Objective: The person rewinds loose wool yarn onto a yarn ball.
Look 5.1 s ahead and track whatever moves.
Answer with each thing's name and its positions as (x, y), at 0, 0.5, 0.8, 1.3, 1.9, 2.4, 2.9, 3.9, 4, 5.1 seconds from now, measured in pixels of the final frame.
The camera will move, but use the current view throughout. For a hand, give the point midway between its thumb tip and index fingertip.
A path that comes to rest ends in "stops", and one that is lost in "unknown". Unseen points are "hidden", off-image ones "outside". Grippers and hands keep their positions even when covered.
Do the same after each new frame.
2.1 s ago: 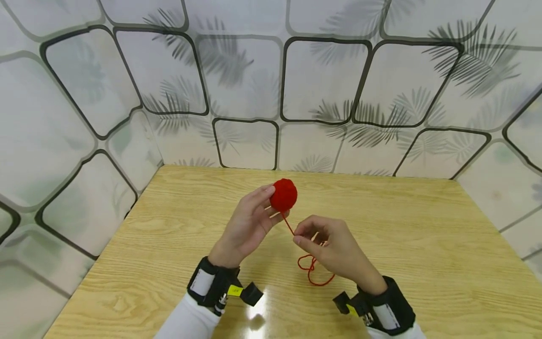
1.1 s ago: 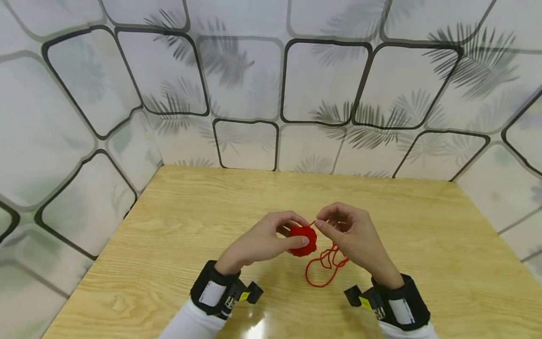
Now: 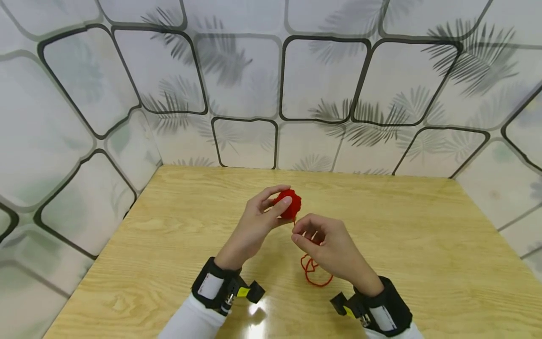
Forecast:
red yarn ball: (288, 204) (294, 206) (299, 221) (303, 238) (291, 207) (289, 200) (293, 202) (300, 222) (297, 217) (290, 198)
left hand: (289, 194) (292, 197) (299, 212) (309, 233) (291, 201) (283, 193) (287, 193) (303, 216) (300, 211) (285, 189)
right hand: (293, 236) (297, 232) (306, 225) (321, 215) (307, 223) (296, 232) (308, 222) (319, 211) (316, 213) (296, 229)

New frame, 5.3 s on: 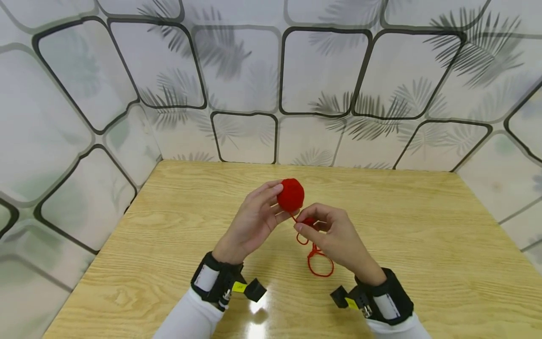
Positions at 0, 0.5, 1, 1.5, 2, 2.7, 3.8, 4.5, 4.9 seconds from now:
red yarn ball: (290, 195) (295, 208) (304, 226) (296, 217) (284, 198) (289, 193) (290, 194) (278, 182) (283, 186)
left hand: (285, 185) (295, 197) (306, 217) (303, 213) (288, 191) (288, 186) (291, 187) (277, 176) (280, 179)
right hand: (297, 224) (307, 215) (315, 209) (314, 211) (305, 217) (301, 221) (296, 222) (294, 230) (295, 236)

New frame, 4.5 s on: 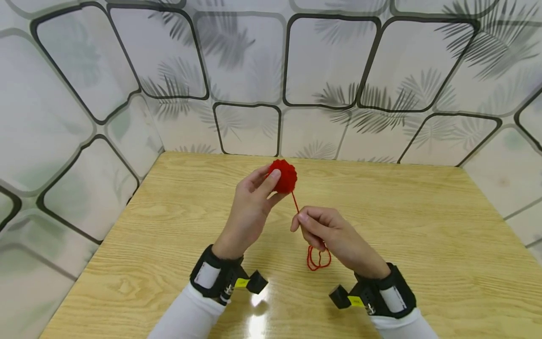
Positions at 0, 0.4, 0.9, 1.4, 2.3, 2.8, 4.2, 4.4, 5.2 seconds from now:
red yarn ball: (282, 176) (287, 180) (306, 219) (299, 210) (290, 186) (287, 181) (302, 213) (298, 207) (293, 190)
left hand: (280, 169) (284, 172) (310, 209) (306, 204) (287, 177) (284, 171) (309, 207) (304, 197) (291, 177)
right hand: (297, 224) (298, 231) (322, 209) (324, 208) (300, 228) (295, 231) (327, 202) (321, 205) (292, 229)

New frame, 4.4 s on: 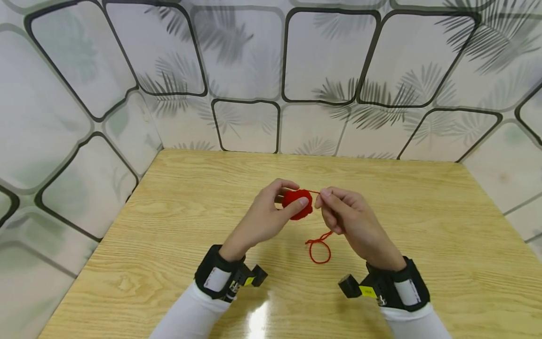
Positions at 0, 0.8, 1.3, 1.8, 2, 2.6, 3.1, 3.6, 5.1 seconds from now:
red yarn ball: (297, 204) (292, 187) (293, 188) (311, 211) (312, 216) (304, 205) (291, 188) (283, 177) (308, 217)
left hand: (303, 194) (290, 174) (291, 176) (313, 200) (316, 206) (307, 194) (290, 178) (280, 169) (312, 209)
right hand: (320, 202) (291, 226) (301, 218) (321, 201) (327, 199) (322, 203) (299, 217) (289, 225) (335, 194)

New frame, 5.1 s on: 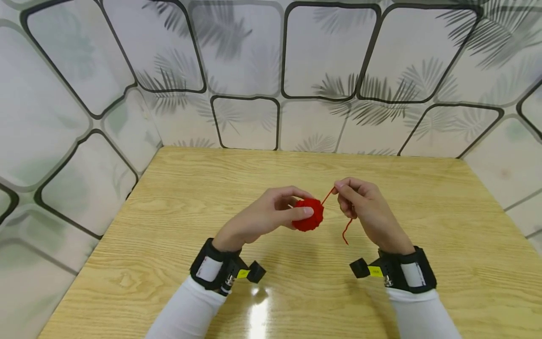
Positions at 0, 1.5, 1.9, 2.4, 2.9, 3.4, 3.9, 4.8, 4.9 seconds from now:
red yarn ball: (307, 214) (293, 187) (292, 182) (297, 187) (307, 206) (311, 213) (308, 209) (302, 193) (302, 192)
left hand: (312, 206) (293, 180) (289, 174) (295, 180) (307, 196) (314, 206) (311, 201) (302, 185) (302, 185)
right hand: (335, 190) (304, 215) (295, 223) (299, 220) (316, 207) (325, 199) (325, 195) (305, 200) (305, 200)

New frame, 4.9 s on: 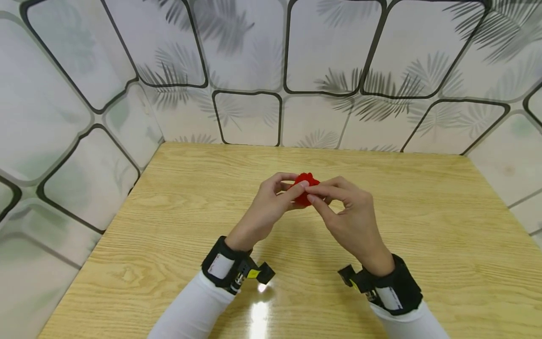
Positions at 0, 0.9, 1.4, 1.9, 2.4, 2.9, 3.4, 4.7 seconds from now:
red yarn ball: (305, 188) (304, 184) (305, 183) (304, 186) (312, 182) (313, 183) (306, 195) (305, 205)
left hand: (305, 181) (301, 175) (302, 176) (303, 179) (298, 178) (300, 178) (297, 188) (296, 199)
right hand: (308, 196) (305, 196) (308, 190) (303, 193) (314, 186) (321, 180) (310, 194) (312, 207)

